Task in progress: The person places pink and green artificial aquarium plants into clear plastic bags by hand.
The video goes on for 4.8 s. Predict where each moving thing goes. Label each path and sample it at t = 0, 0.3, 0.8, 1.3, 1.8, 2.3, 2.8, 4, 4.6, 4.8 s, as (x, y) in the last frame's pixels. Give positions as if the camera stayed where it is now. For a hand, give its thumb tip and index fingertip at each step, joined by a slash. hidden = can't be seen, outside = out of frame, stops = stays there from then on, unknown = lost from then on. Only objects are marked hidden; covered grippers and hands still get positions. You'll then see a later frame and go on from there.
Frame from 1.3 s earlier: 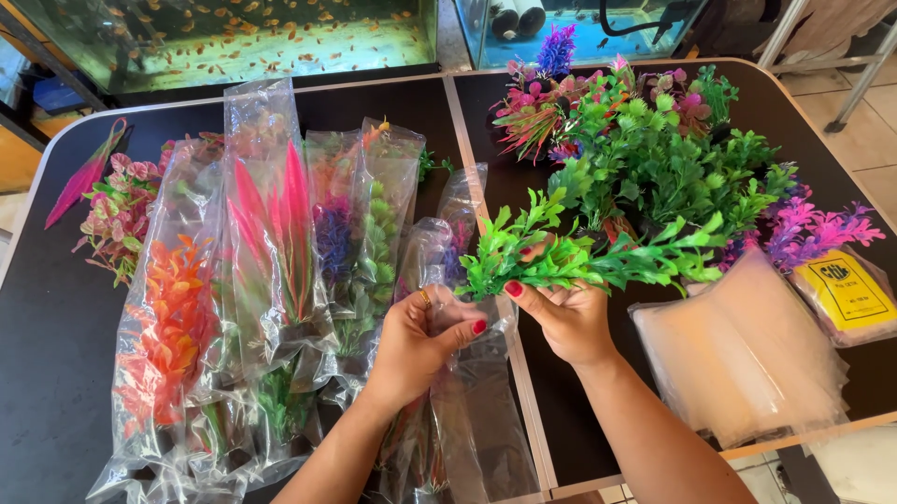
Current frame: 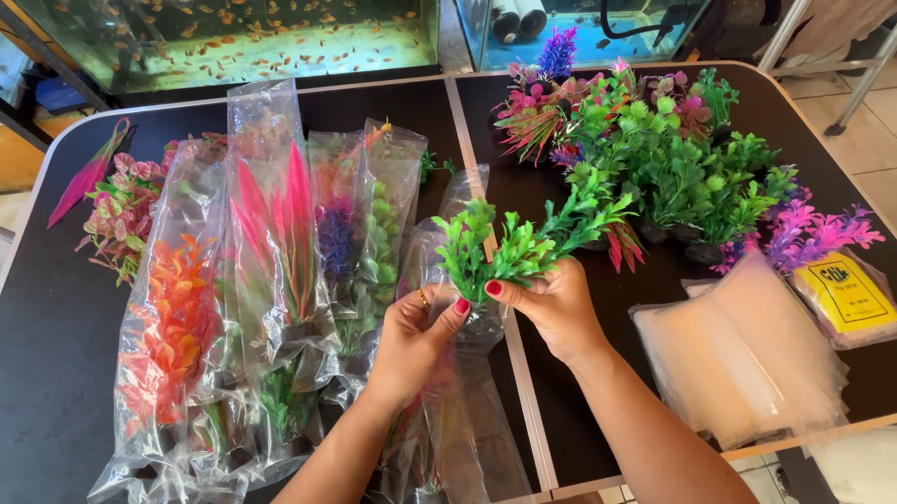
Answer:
green leafy artificial aquarium plant: (512, 249) (509, 249) (479, 249) (483, 252) (450, 259) (462, 269) (461, 266) (493, 255) (492, 261) (490, 264)
long clear plastic bag: (474, 399) (476, 401) (479, 401) (502, 401) (509, 398) (516, 400) (520, 401) (512, 406) (502, 404) (494, 405)
left hand: (466, 298)/(468, 297) (476, 300)/(474, 293) (457, 295)/(450, 289) (470, 304)/(456, 294) (444, 286)/(435, 268) (470, 301)/(454, 310) (434, 284)/(417, 262) (457, 298)/(454, 297) (440, 293)/(439, 297) (447, 292)/(444, 298)
right hand: (486, 284)/(492, 256) (477, 291)/(480, 262) (472, 325)/(476, 269) (466, 310)/(455, 298) (463, 327)/(455, 327) (445, 320)/(450, 315) (463, 315)/(467, 306) (477, 294)/(488, 241) (509, 283)/(505, 238) (496, 284)/(494, 251)

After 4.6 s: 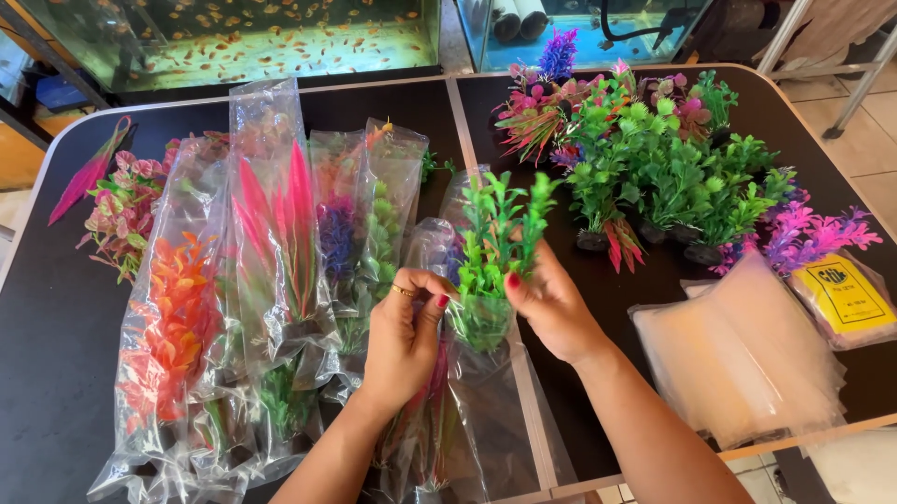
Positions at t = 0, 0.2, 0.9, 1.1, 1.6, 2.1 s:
green leafy artificial aquarium plant: (492, 260) (490, 263) (494, 263) (482, 252) (450, 240) (465, 252)
long clear plastic bag: (502, 403) (494, 403) (482, 402) (479, 393) stops
left hand: (441, 292)/(440, 296) (448, 291)/(445, 297) (506, 338)/(489, 299) (492, 313)/(479, 290) (469, 298)/(452, 256) (476, 302)/(468, 276)
right hand: (509, 283)/(506, 237) (497, 283)/(495, 250) (500, 275)/(505, 247) (508, 265)/(533, 208) (485, 288)/(478, 271) (491, 289)/(492, 288)

